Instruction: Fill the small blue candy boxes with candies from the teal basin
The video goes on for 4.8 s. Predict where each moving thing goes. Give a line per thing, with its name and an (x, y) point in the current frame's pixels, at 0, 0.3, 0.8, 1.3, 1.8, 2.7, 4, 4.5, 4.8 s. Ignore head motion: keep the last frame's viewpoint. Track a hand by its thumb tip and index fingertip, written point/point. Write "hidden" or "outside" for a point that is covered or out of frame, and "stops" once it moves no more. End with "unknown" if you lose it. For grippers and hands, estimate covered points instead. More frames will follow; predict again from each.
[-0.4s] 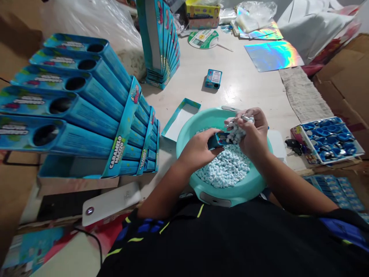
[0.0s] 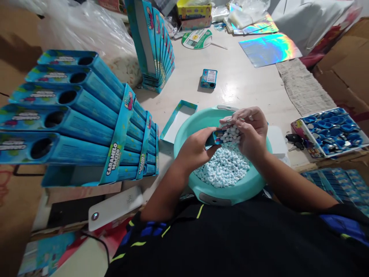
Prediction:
small blue candy box: (216, 138) (220, 140) (216, 131) (209, 127) (207, 126) (200, 124) (216, 136) (209, 131) (210, 131)
handful of pale blue candies: hidden hidden hidden hidden hidden hidden (235, 131) (218, 126) (219, 127)
left hand: (220, 146)/(224, 131) (224, 149)/(226, 133) (223, 142)/(217, 126) (216, 136)/(207, 120) (213, 134)/(205, 119) (207, 130)/(199, 117) (224, 144)/(221, 129) (217, 138)/(212, 123) (217, 138)/(213, 124)
right hand: (229, 124)/(231, 108) (243, 121)/(235, 123) (232, 129)/(219, 124) (225, 128)/(218, 122) (221, 132)/(214, 120) unknown

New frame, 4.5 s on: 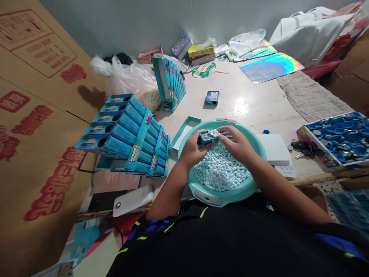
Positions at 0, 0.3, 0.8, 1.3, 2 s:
right hand: (218, 135)/(216, 132) (220, 135)/(218, 133) (220, 135)/(219, 138) (221, 135)/(221, 137) (222, 138)/(218, 141)

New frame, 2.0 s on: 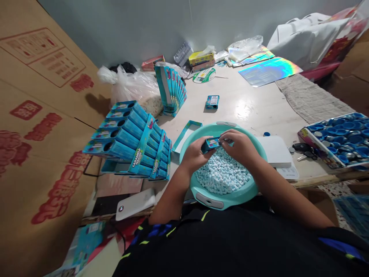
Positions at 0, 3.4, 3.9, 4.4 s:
small blue candy box: (212, 144) hidden hidden (264, 128)
left hand: (215, 150)/(213, 138) (214, 166)/(217, 165) unknown

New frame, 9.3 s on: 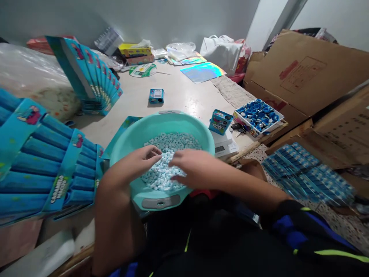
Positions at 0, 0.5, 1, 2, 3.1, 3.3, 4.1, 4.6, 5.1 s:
right hand: (178, 168)/(176, 165) (173, 182)/(175, 185) (167, 186)/(175, 187) (175, 162)/(171, 165) (229, 115)/(223, 114) (199, 143)/(194, 145) unknown

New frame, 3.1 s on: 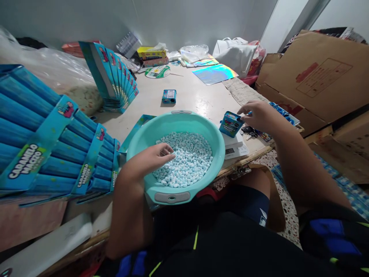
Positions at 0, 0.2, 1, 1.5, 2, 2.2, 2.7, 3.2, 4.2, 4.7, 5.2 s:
right hand: (242, 117)/(236, 116) (211, 143)/(206, 145) unknown

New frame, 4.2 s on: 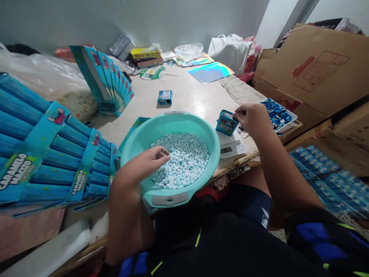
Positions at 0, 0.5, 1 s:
right hand: (234, 115)/(232, 116) (236, 110)/(235, 110) (243, 106)/(241, 104)

